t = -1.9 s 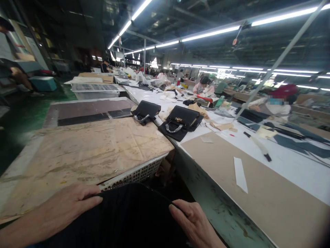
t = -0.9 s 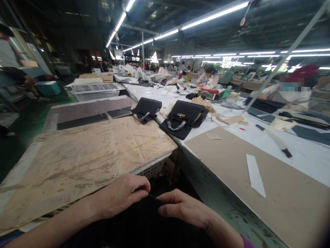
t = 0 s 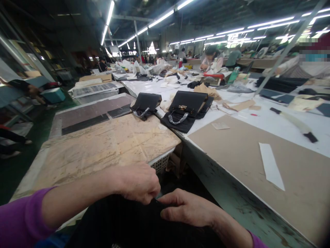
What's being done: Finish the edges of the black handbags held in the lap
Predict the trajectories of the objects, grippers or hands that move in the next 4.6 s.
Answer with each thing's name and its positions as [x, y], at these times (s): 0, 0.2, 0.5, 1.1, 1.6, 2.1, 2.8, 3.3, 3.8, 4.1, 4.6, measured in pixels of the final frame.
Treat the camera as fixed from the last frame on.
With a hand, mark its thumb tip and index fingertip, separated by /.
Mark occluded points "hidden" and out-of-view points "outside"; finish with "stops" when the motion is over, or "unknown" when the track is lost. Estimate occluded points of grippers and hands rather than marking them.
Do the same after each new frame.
black handbag with wrapped handles: [135, 225] [133, 227] [132, 228] [144, 228] [147, 230] [141, 231] [141, 236] [139, 240] [137, 239] [139, 242] [147, 237]
left hand: [148, 195]/[146, 201] [145, 201]/[148, 202] [143, 204]/[148, 202] [146, 202]/[152, 205] [149, 203]/[150, 207] [152, 202]/[153, 208] [151, 204]/[150, 209] [151, 207]/[154, 214] [147, 206]/[148, 212] [144, 210]/[142, 212] [149, 207]/[154, 206]
right hand: [164, 218]/[160, 223] [164, 218]/[161, 223] [162, 222]/[164, 225] [163, 219]/[154, 221] [163, 220]/[161, 225] [161, 223]/[171, 225] [162, 224]/[172, 223] [162, 228]/[171, 231] [159, 227]/[170, 229] [158, 229]/[169, 229] [166, 224]/[170, 229]

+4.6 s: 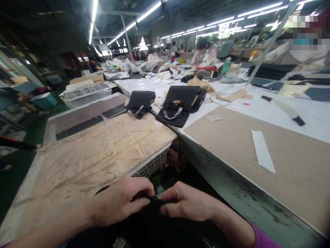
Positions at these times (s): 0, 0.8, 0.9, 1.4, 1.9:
left hand: [146, 200]/[151, 198] [150, 201]/[157, 204] [150, 201]/[157, 204] [150, 201]/[156, 205] [150, 197]/[154, 204]

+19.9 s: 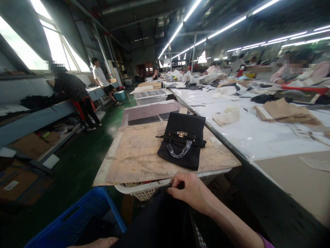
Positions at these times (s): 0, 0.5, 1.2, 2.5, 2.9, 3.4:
black handbag with wrapped handles: [160, 224] [165, 219] [147, 238] [144, 236] outside outside
right hand: [171, 189]/[175, 192] [171, 191]/[175, 186] [163, 186]/[160, 187] [143, 209]/[144, 205] [149, 222]/[150, 219] [151, 235]/[153, 233]

